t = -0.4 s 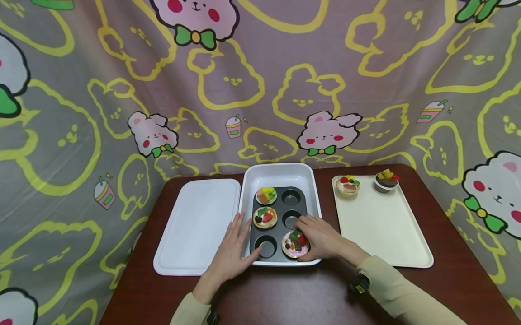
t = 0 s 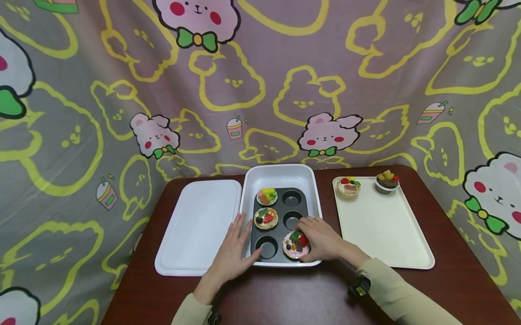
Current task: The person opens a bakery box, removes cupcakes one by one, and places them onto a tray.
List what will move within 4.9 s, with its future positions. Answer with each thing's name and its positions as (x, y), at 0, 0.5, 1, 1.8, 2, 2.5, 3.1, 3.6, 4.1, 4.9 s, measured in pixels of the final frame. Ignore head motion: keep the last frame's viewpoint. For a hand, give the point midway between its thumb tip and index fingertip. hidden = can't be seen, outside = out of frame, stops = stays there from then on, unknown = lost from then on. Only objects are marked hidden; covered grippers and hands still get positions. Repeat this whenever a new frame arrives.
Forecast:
pink frosted fruit cupcake: (296, 245) (296, 245) (296, 240) (299, 227) (299, 226) (302, 221) (318, 215) (333, 209) (352, 208) (376, 204)
right hand: (296, 246) (295, 247) (296, 243) (298, 230) (298, 229) (302, 221) (318, 216) (333, 209) (351, 207) (374, 204)

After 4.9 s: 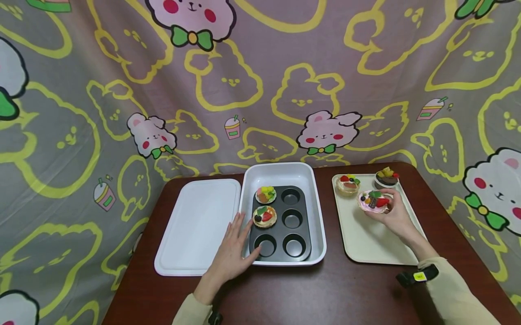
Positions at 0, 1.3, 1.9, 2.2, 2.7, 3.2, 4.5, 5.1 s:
pink frosted fruit cupcake: (375, 202) (390, 201) stops
right hand: (373, 202) (393, 201) (393, 201) (386, 195) (321, 190) (283, 192) (259, 194) (264, 198)

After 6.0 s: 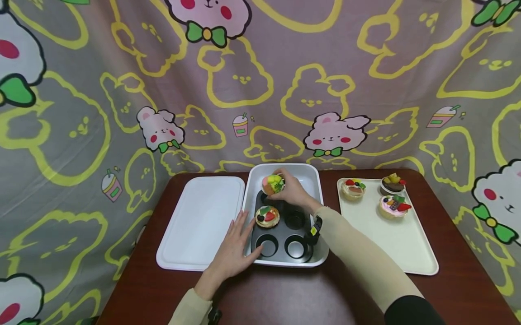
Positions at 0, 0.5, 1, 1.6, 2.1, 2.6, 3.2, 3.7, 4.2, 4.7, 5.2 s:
cupcake with yellow, green and peach topping: (274, 184) (290, 182) (311, 184) (337, 194) (353, 204) (357, 209) stops
right hand: (270, 186) (289, 182) (311, 183) (338, 194) (354, 204) (358, 213) (358, 211) (342, 206) (290, 212) (270, 217) (266, 217)

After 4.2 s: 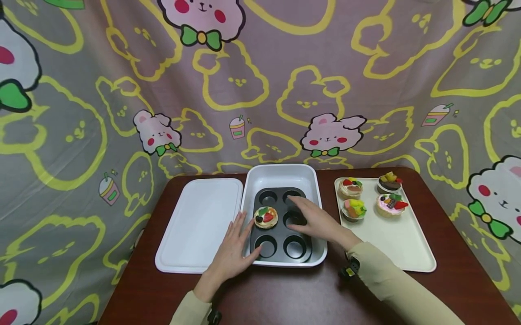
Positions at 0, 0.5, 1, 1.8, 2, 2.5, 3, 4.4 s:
cream cupcake with strawberry and blackberry: (265, 218) (265, 218) (265, 217) (264, 218) (268, 215) (283, 205) (310, 205) hidden
right hand: (288, 212) (268, 218) (264, 218) (264, 219) (267, 216) (282, 206) (309, 204) unknown

